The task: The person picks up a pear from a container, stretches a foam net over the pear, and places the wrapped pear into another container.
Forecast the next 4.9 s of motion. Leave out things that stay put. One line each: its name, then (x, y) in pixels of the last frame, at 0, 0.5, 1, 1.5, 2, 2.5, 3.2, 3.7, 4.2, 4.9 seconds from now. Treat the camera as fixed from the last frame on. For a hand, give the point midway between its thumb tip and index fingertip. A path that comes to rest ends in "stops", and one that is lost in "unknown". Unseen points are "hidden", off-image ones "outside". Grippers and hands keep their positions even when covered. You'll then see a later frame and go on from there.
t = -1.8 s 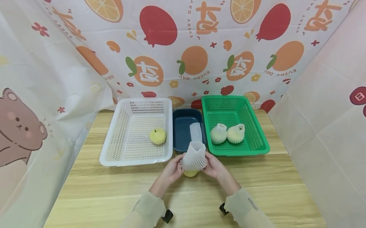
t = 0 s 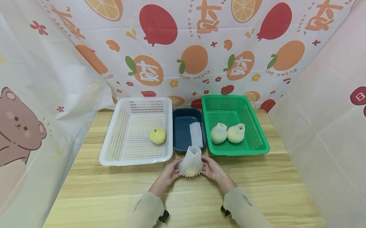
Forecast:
right hand: (190, 159) (188, 159) (188, 159) (190, 160) (191, 163) (191, 163) (189, 164) (188, 166) (187, 162) (189, 162)

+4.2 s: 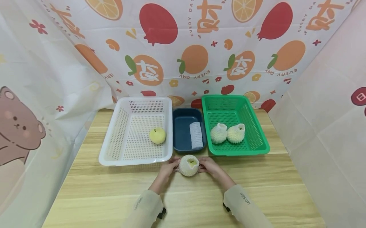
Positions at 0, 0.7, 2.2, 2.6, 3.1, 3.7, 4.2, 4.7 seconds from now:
yellow pear: (189, 166) (188, 165) (189, 149) (187, 151) (185, 150) (186, 148) (188, 149) (193, 150)
white foam net: (189, 166) (188, 165) (188, 147) (186, 149) (185, 148) (185, 147) (188, 148) (193, 150)
left hand: (170, 161) (167, 164) (175, 146) (173, 142) (172, 143) (174, 143) (176, 148) (179, 148)
right hand: (187, 162) (189, 162) (187, 150) (179, 153) (180, 153) (179, 153) (185, 147) (187, 150)

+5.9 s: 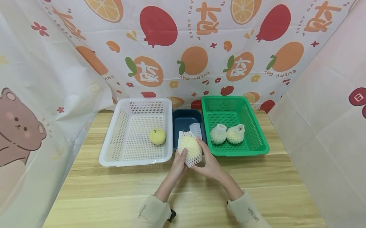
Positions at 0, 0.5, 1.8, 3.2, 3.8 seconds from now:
yellow pear: (189, 148) (199, 152) (233, 137) (222, 141) (222, 141)
white foam net: (189, 148) (199, 152) (234, 136) (222, 140) (222, 140)
left hand: (176, 145) (186, 147) (203, 150) stops
right hand: (185, 151) (193, 148) (228, 136) (213, 140) (213, 140)

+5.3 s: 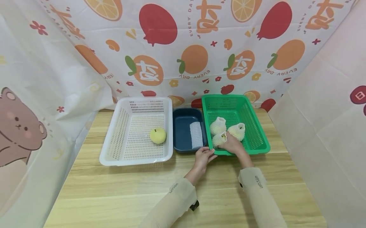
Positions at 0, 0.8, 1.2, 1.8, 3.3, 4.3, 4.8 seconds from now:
yellow pear: (158, 136) (158, 136) (158, 136) (158, 136) (156, 133) (162, 130) (172, 135)
left hand: (204, 150) (201, 149) (176, 137) (142, 128) (146, 130) (153, 127) (163, 132)
right hand: (212, 138) (212, 133) (213, 134) (166, 151) (160, 153) (160, 153) (174, 142)

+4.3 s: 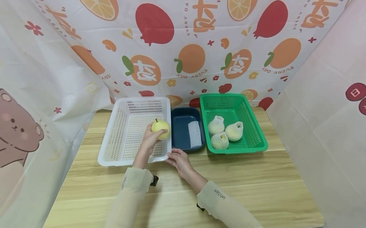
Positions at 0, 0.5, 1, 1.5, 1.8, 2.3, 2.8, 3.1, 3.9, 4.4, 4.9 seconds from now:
yellow pear: (160, 130) (171, 135) (184, 145) (189, 153) (189, 158) (189, 162) (189, 166) (189, 166) (190, 168) stops
left hand: (151, 126) (162, 131) (176, 142) (180, 153) (179, 158) (178, 163) (179, 166) (179, 167) (180, 168) (180, 168) (171, 155)
right hand: (158, 152) (172, 141) (181, 144) (184, 152) (184, 157) (183, 160) (183, 164) stops

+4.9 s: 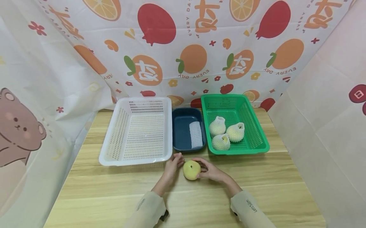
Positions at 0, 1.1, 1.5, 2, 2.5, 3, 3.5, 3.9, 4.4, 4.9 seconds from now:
white foam net: (196, 135) (196, 135) (196, 135) (196, 135) (196, 132) (195, 132) (191, 131) (188, 132) (187, 130) (187, 133)
right hand: (184, 167) (185, 167) (185, 160) (180, 144) (179, 143) (178, 141) (182, 140) (184, 134) (181, 136) (182, 139)

